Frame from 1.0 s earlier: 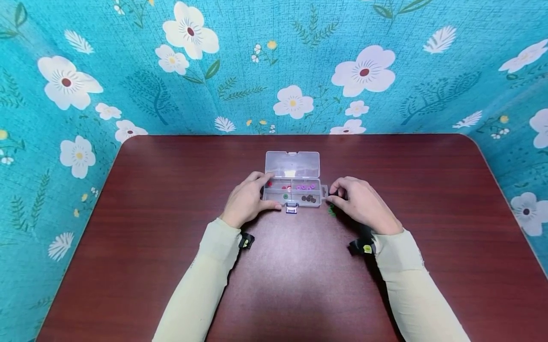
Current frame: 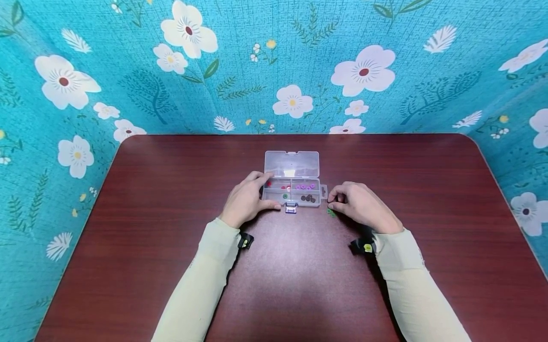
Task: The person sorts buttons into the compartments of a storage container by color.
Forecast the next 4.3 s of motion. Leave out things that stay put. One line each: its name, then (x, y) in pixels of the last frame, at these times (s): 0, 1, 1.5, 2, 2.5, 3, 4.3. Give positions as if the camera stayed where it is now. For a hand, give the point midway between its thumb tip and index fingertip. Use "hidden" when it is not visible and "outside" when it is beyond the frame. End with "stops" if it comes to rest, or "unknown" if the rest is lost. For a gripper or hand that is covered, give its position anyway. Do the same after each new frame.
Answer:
green button: (329, 206) (329, 206) (329, 206) (330, 202) (332, 200) (332, 197) (312, 193)
right hand: (335, 205) (336, 206) (336, 205) (337, 203) (339, 198) (339, 197) (318, 194)

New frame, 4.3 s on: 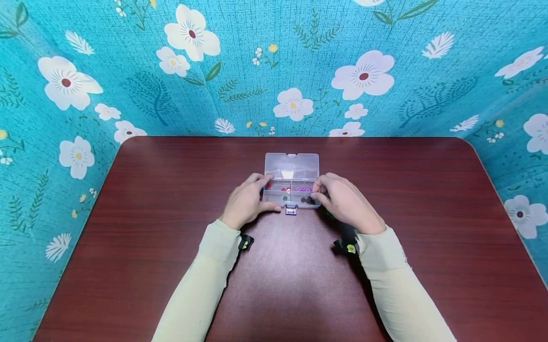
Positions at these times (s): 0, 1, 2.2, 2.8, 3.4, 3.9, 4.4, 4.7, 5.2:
green button: (313, 195) (291, 196) (283, 198) stops
right hand: (318, 196) (297, 195) (288, 197) (289, 197) (292, 197) (306, 192) (317, 193) (326, 195) (334, 201)

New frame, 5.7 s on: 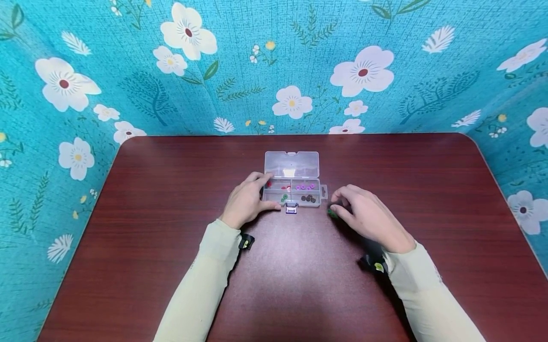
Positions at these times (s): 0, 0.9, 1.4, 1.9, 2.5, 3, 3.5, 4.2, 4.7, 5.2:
green button: (333, 215) (333, 215) (333, 215) (333, 214) (333, 215) (333, 215) (333, 216) (333, 216) (327, 213) (324, 208)
right hand: (338, 207) (339, 216) (340, 217) (340, 217) (340, 217) (341, 218) (342, 218) (341, 219) (337, 214) (333, 210)

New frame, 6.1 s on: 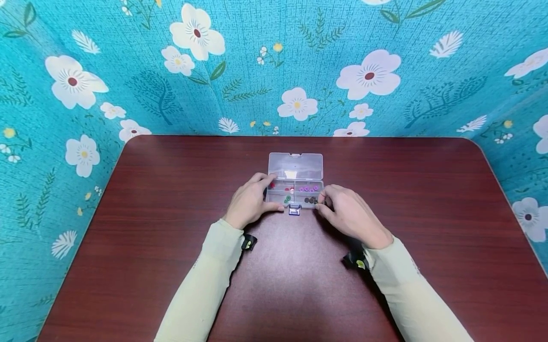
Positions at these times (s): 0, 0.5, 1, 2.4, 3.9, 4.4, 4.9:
green button: (318, 204) (311, 200) (304, 197) (289, 194) stops
right hand: (324, 206) (319, 201) (312, 198) (296, 194) (297, 194) (302, 194) (310, 197)

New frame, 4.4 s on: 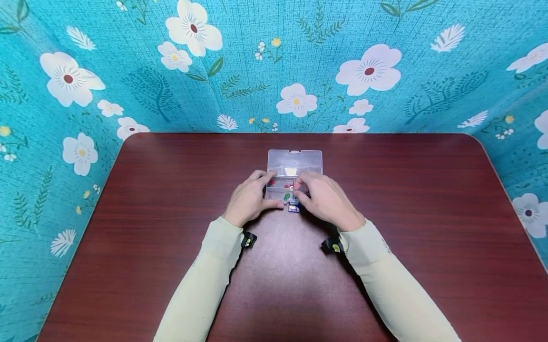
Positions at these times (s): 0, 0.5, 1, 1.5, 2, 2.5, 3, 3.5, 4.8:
right hand: (302, 191) (310, 195) (317, 197) (324, 201) (329, 204) (334, 208) (337, 210) stops

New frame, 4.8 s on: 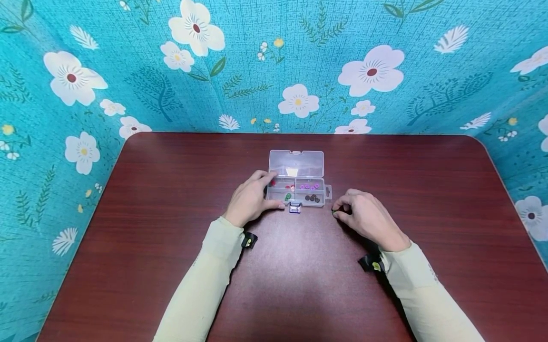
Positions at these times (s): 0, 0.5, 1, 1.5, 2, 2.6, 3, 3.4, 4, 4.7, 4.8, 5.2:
green button: (334, 211) (334, 211) (334, 212) (334, 211) (328, 208) (321, 206) (318, 204) (314, 203) (306, 201) (296, 197) (293, 196) (289, 194)
right hand: (340, 212) (341, 213) (342, 213) (340, 213) (335, 210) (329, 208) (325, 205) (322, 204) (314, 201) (303, 198) (301, 197) (296, 195)

